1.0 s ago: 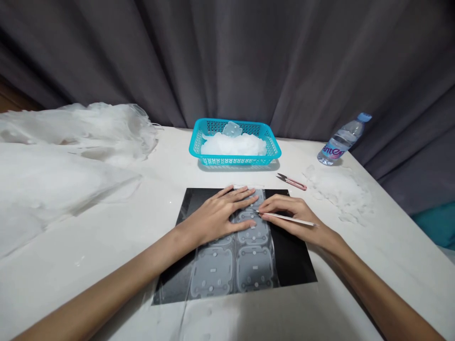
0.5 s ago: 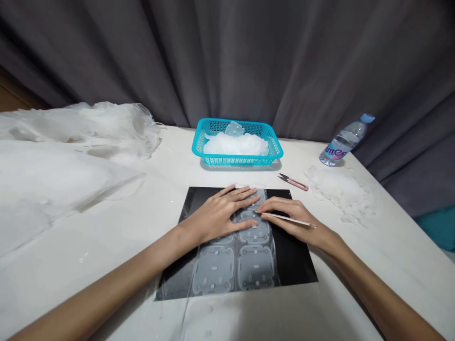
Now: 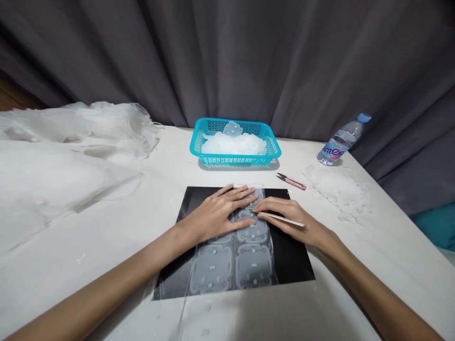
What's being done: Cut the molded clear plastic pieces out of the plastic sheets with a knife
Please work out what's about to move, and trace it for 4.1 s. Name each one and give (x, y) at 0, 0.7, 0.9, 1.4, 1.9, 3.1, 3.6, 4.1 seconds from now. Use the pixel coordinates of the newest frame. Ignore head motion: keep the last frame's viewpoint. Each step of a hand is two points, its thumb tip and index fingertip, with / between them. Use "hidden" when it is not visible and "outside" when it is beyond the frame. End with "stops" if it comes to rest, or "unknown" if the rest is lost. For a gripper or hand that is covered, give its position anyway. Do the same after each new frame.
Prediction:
white craft knife: (280, 219) (299, 219) (284, 221) (280, 233) (286, 237) (276, 222) (274, 225) (278, 207)
molded clear plastic piece: (256, 196) (256, 196) (256, 196) (256, 196) (256, 196) (243, 201) (242, 211) (235, 197)
left hand: (255, 224)/(260, 196) (254, 223)/(261, 195) (255, 223)/(260, 196) (254, 223)/(260, 196) (255, 222)/(254, 183) (257, 197)/(245, 195) (255, 201)/(249, 202) (245, 185)/(244, 185)
right hand: (263, 217)/(255, 216) (278, 215)/(269, 213) (267, 220)/(257, 218) (264, 227)/(252, 221) (266, 205)/(256, 189) (259, 208)/(253, 198) (260, 209)/(259, 214) (272, 192)/(269, 188)

